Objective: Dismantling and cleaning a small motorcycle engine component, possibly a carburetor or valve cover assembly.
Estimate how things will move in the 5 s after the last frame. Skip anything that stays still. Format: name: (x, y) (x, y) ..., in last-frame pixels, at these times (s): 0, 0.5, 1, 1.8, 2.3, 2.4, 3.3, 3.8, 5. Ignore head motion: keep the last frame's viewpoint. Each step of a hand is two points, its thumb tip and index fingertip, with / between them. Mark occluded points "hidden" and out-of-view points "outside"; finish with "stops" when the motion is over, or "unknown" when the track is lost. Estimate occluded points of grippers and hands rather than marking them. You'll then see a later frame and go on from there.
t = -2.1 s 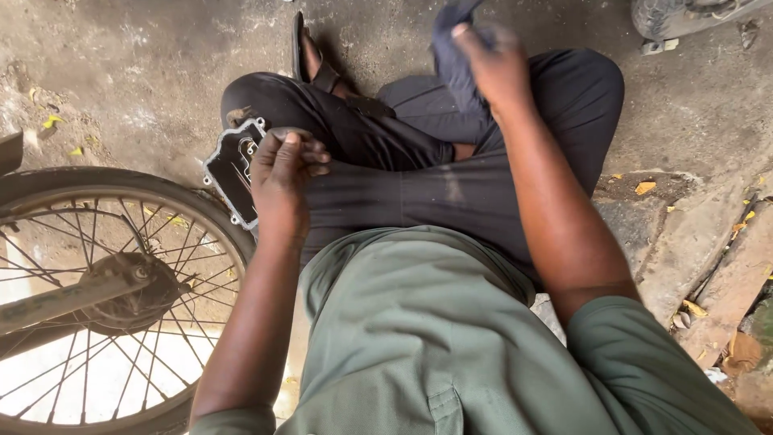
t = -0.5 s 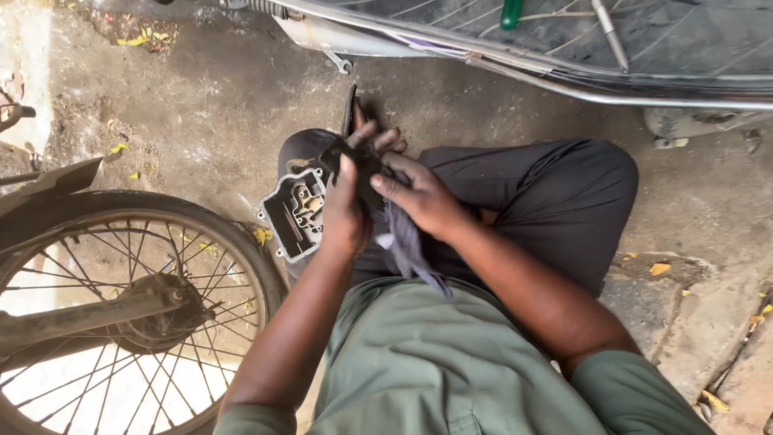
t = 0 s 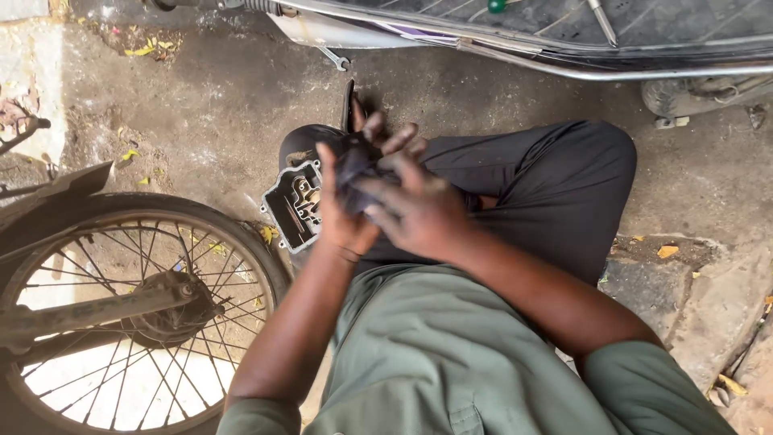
dark blue cleaning rag: (360, 179) (379, 140) (372, 130) (412, 143) (386, 181) (384, 180) (375, 161) (384, 165) (427, 39)
thin black gasket plate: (350, 155) hidden hidden (399, 192) hidden hidden hidden hidden (290, 203)
left hand: (314, 147)/(380, 118) (357, 154)/(406, 137) (350, 154)/(395, 133) (356, 158)/(396, 153) (350, 148)/(383, 131) (355, 156)/(395, 136) (358, 155)/(401, 144) (354, 159)/(407, 147) (274, 178)/(306, 171)
right hand: (375, 202)/(367, 175) (388, 146)/(397, 133) (376, 147)/(385, 129) (402, 121)/(409, 100) (376, 185)/(386, 165) (377, 176)/(389, 156) (376, 180)/(382, 161) (380, 170)/(386, 154) outside

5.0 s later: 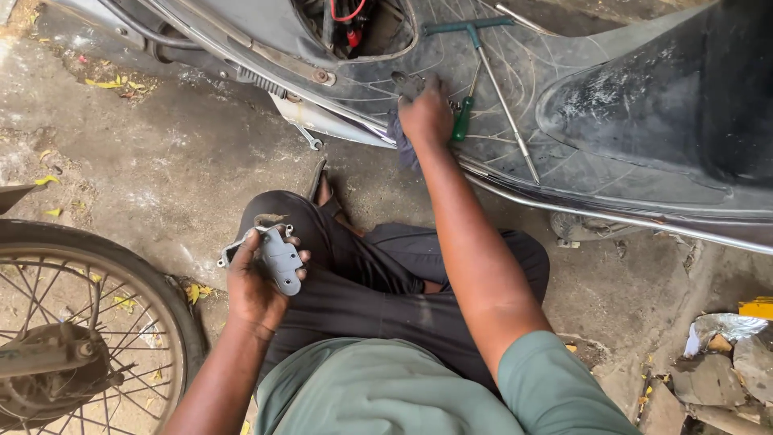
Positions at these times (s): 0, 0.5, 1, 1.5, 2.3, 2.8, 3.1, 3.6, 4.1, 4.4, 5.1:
dark blue cleaning rag: (402, 137) (405, 158) (413, 271) (396, 260) (362, 245) (378, 237) (371, 279) (365, 273) (371, 273) (366, 244) (379, 256)
thin black gasket plate: (279, 260) (326, 201) (421, 121) stops
flat metal baffle plate with holes: (409, 86) (407, 118) (419, 224) (353, 236) hidden hidden (358, 239) (354, 240) (362, 243) (364, 241) (368, 235)
left hand: (251, 232)/(283, 230) (315, 183)/(316, 171) (382, 114)/(373, 111) (326, 212)/(370, 201) (316, 217)/(372, 200) (329, 226)/(378, 209) (322, 226)/(366, 200) (317, 229)/(371, 207) (324, 229)/(381, 212) (329, 222)/(380, 212) (347, 218)/(377, 196)
right hand: (400, 97)/(427, 75) (410, 131)/(417, 134) (421, 236)/(420, 235) (400, 223)/(412, 215) (362, 260)/(359, 239) (367, 245)/(372, 234) (357, 283)/(362, 272) (354, 278)/(356, 265) (363, 266)/(367, 253) (361, 250)/(369, 241) (388, 267)/(384, 251)

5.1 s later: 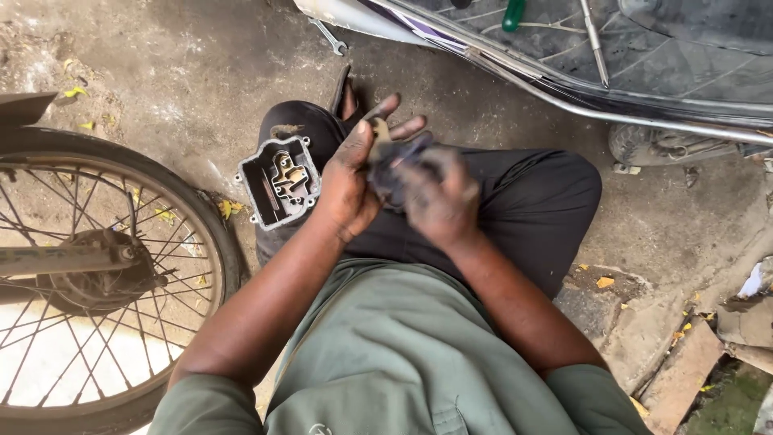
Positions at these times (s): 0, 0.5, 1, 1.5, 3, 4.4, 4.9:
dark blue cleaning rag: (396, 169) (392, 174) (381, 177) (375, 151) (448, 138) (573, 33) (573, 33)
thin black gasket plate: (461, 2) (461, 2) (461, 2) (461, 2) (461, 2) (395, 161) (367, 181)
flat metal baffle plate with holes: (384, 141) (379, 137) (375, 132) (379, 130) (394, 187) (363, 159) (368, 179)
left hand: (360, 120)/(396, 98) (370, 117)/(381, 93) (348, 124)/(397, 100) (353, 124)/(399, 112) (378, 160)/(403, 157) (367, 149)/(361, 158) (353, 161)/(384, 171)
right hand: (406, 182)/(402, 162) (379, 189)/(392, 154) (376, 184)/(376, 150) (374, 163)/(386, 146) (431, 118)/(446, 93) (408, 131)/(405, 109) (375, 184)/(374, 145)

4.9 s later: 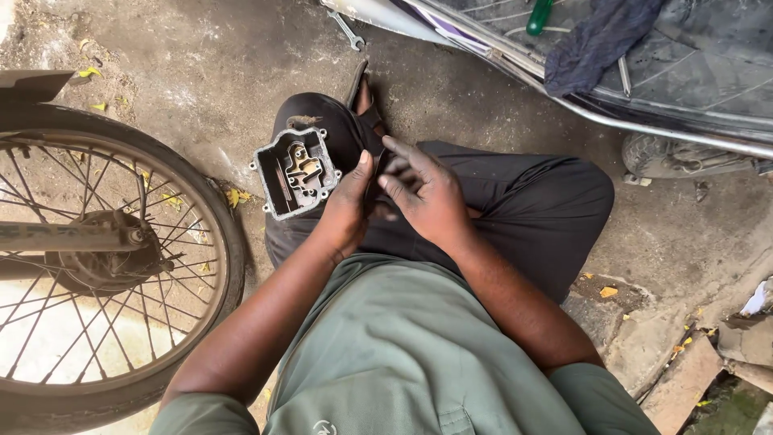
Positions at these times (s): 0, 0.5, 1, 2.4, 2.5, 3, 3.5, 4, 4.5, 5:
thin black gasket plate: (379, 175) (376, 190) (379, 188) (381, 189) (382, 189) (381, 198) (373, 200) (369, 198) (380, 199) (381, 204)
flat metal baffle plate with holes: (377, 175) (376, 190) (379, 188) (382, 189) (382, 190) (381, 196) (380, 195) (378, 193) (390, 194) (393, 198)
left hand: (363, 155)/(393, 168) (342, 150)/(396, 167) (354, 156)/(399, 168) (359, 157)/(400, 173) (360, 158)/(401, 172) (361, 166)/(396, 181) (365, 159)/(403, 176) (369, 161)/(407, 177) (354, 164)/(408, 184) (381, 194)/(407, 206)
right hand: (384, 180)/(386, 141) (363, 235)/(387, 140) (366, 233)/(396, 142) (365, 233)/(395, 146) (366, 231)/(396, 145) (367, 239)/(391, 154) (368, 237)/(387, 154) (366, 233)/(385, 152) (376, 234)/(423, 141) (381, 242)/(421, 151)

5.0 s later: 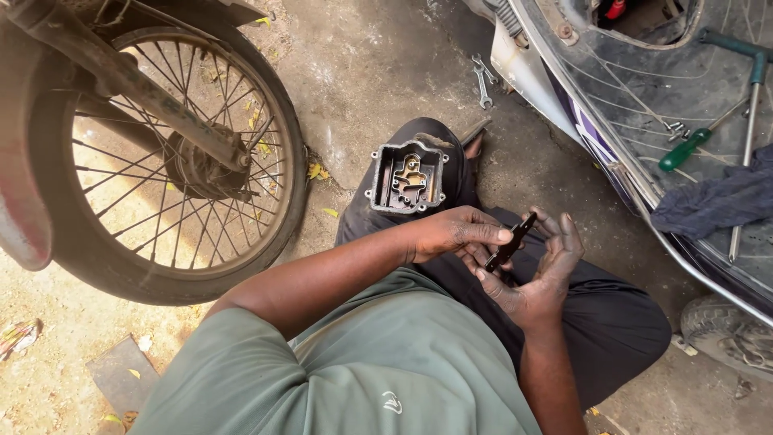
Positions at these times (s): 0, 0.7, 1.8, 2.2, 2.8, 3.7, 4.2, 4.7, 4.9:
thin black gasket plate: (512, 242) (523, 225) (529, 240) (528, 240) (534, 242) (524, 244) (522, 246) (522, 250) (522, 253)
flat metal baffle plate with holes: (511, 242) (523, 225) (529, 240) (528, 240) (534, 242) (524, 244) (522, 246) (522, 250) (522, 253)
left hand: (505, 233)/(511, 255) (518, 259)/(517, 217) (519, 264)/(536, 205) (518, 264)/(537, 204) (520, 263)/(541, 206) (511, 262)/(533, 211) (507, 264)/(531, 211) (511, 274)/(526, 219) (513, 275)/(527, 219)
right hand: (479, 272)/(564, 217) (489, 267)/(583, 219) (550, 242)/(551, 243) (550, 243)/(550, 244) (546, 251)/(559, 222) (534, 255)/(543, 227) (531, 257)/(542, 230) (536, 258)/(550, 232) (539, 256)/(540, 256)

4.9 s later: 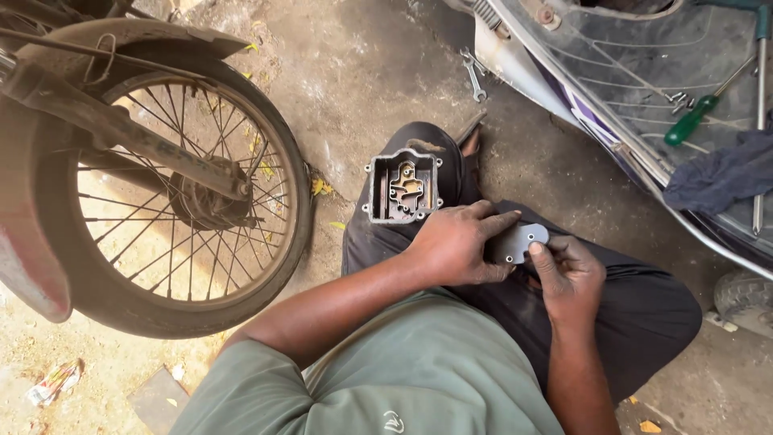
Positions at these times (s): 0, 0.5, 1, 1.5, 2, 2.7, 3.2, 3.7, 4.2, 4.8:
thin black gasket plate: (517, 244) (522, 245) (514, 244) (519, 216) (514, 230) (514, 249) (498, 253) (473, 208) (409, 177) (407, 168)
flat metal baffle plate with holes: (517, 244) (522, 245) (510, 245) (513, 219) (510, 230) (512, 248) (495, 252) (471, 208) (409, 177) (406, 168)
aluminium valve cover: (402, 187) (402, 187) (402, 187) (402, 187) (402, 187) (402, 187) (402, 187) (402, 177) (398, 182) (389, 178)
left hand: (508, 269)/(515, 210) (513, 263)/(510, 210) (499, 234)/(504, 234) (493, 211)/(495, 210) (494, 219)/(497, 217) (498, 244)/(509, 240) (485, 249)/(482, 244) (384, 151)/(377, 142) (390, 159)/(395, 146) (387, 148)/(377, 142)
right hand: (536, 245)/(538, 245) (544, 240)/(544, 252) (541, 240)/(542, 246) (477, 259)/(572, 187) (481, 264)/(553, 195) (474, 289)/(544, 208) (466, 287)/(522, 211) (453, 246)/(494, 166) (410, 211)/(414, 142) (402, 206)/(414, 132)

